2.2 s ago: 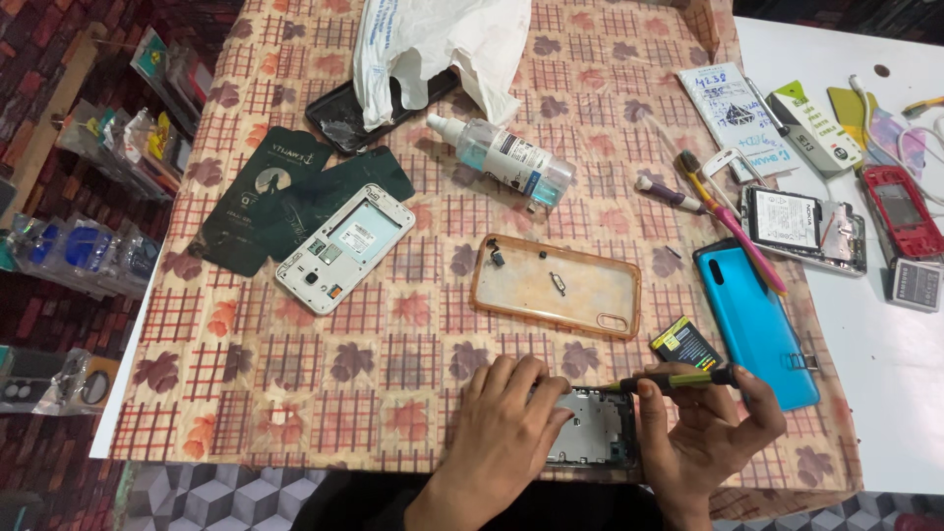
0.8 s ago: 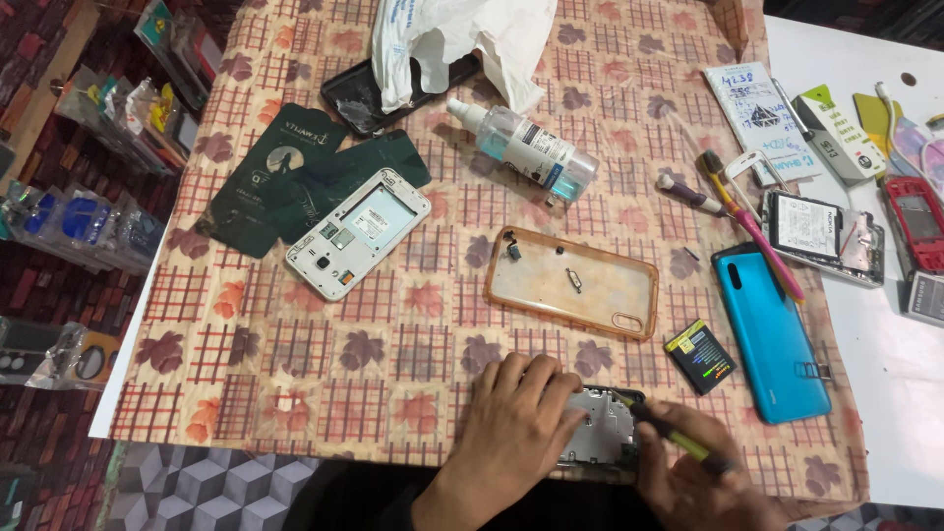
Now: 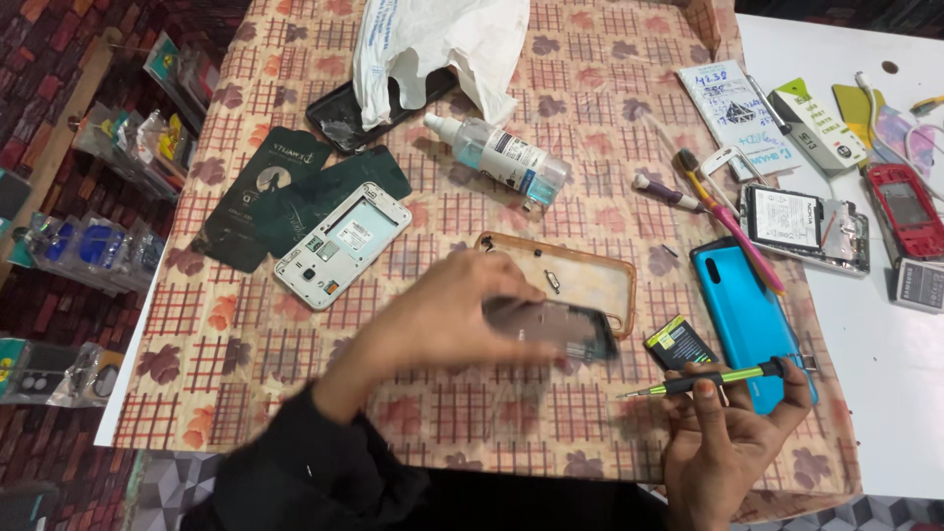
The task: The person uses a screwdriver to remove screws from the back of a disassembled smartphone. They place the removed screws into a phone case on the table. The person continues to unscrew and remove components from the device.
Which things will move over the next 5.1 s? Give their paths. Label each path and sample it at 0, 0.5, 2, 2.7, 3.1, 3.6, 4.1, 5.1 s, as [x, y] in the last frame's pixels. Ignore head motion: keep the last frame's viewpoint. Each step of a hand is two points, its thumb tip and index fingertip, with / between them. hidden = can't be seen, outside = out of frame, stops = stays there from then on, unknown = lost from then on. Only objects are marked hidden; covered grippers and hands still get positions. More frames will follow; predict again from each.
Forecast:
green and black precision screwdriver: [705, 381] [716, 382] [666, 368] [635, 359] [654, 363] [674, 334] [669, 325] [674, 287]
dark gray disassembled smartphone: [550, 329] [517, 271] [567, 320] [571, 325] [590, 330] [588, 317] [584, 309] [580, 420]
left hand: [548, 366]/[526, 308] [518, 239]/[519, 289] [563, 287]/[573, 315] [566, 287]/[580, 321] [579, 289]/[587, 333] [576, 288]/[586, 317] [569, 278]/[584, 308] [589, 471]/[581, 436]
right hand: [703, 382]/[779, 365] [711, 386]/[784, 365] [628, 347]/[644, 342] [634, 354]/[651, 342] [637, 357]/[660, 340] [648, 334]/[657, 333] [642, 324]/[640, 319] [680, 264]/[658, 303]

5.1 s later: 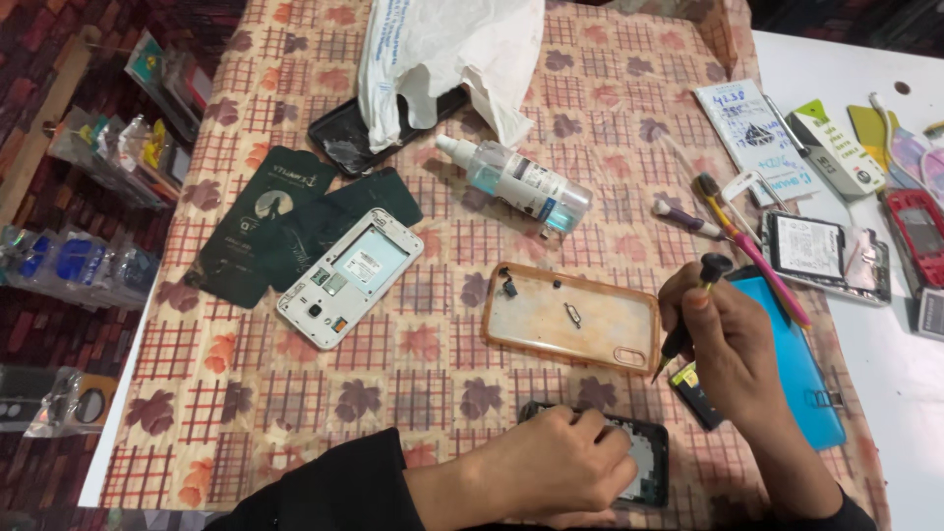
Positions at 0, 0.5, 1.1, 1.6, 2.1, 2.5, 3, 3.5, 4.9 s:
green and black precision screwdriver: [689, 313] [660, 304] [616, 307] [641, 293] [652, 298] [657, 298] [660, 299] [661, 301] [666, 308]
left hand: [600, 499]/[592, 464] [600, 518]/[589, 445] [596, 504]/[569, 427] [601, 509]/[571, 426] [570, 412]/[540, 384] [578, 370]/[580, 347] [573, 364]/[573, 355] stops
right hand: [696, 290]/[671, 327] [614, 327]/[628, 296] [592, 330]/[599, 302] [613, 309]/[626, 282] [645, 313]/[641, 274] [645, 311]/[647, 273] [645, 313]/[650, 272] [640, 317]/[649, 277] [637, 324]/[656, 284]

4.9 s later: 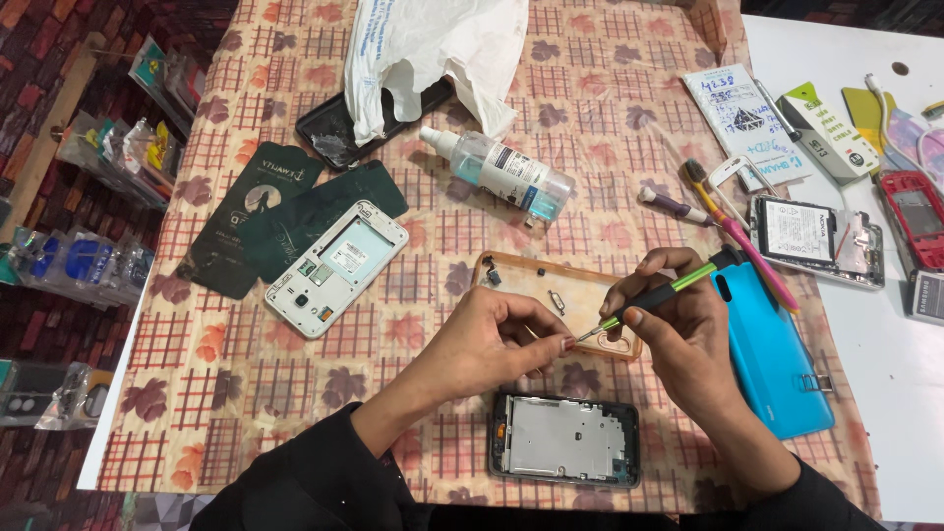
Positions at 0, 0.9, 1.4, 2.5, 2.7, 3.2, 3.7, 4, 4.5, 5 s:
green and black precision screwdriver: [658, 296] [665, 298] [705, 417] [686, 422] [688, 421] [689, 421] [687, 420] [688, 422] [687, 424] [678, 416]
left hand: [563, 348]/[565, 345] [566, 335]/[570, 340] [556, 408]/[570, 370] [556, 398]/[580, 378] [557, 399]/[582, 377] [559, 398]/[580, 380] [565, 410]/[580, 402] stops
right hand: [629, 312]/[647, 272] [639, 313]/[658, 266] [666, 414]/[724, 381] [648, 419]/[706, 390] [649, 418]/[707, 389] [650, 420]/[708, 389] [649, 418]/[709, 388] [648, 420]/[702, 388] [648, 420]/[707, 389] [633, 415]/[681, 386]

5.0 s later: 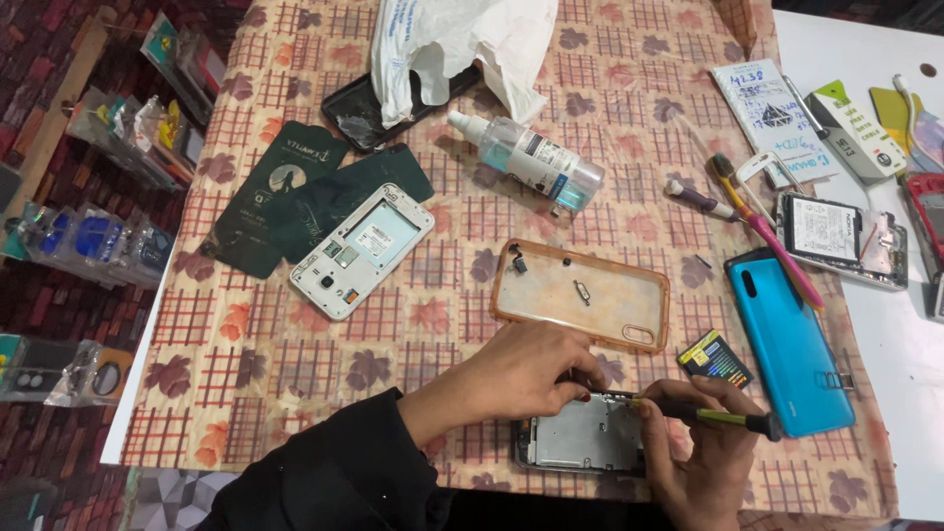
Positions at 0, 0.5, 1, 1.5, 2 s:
green and black precision screwdriver: [690, 412] [684, 388] [677, 385] [668, 390] [671, 382]
right hand: [644, 409]/[694, 382] [644, 396]/[656, 372] [636, 401]/[740, 363] [637, 408]/[718, 382] [652, 405]/[714, 378]

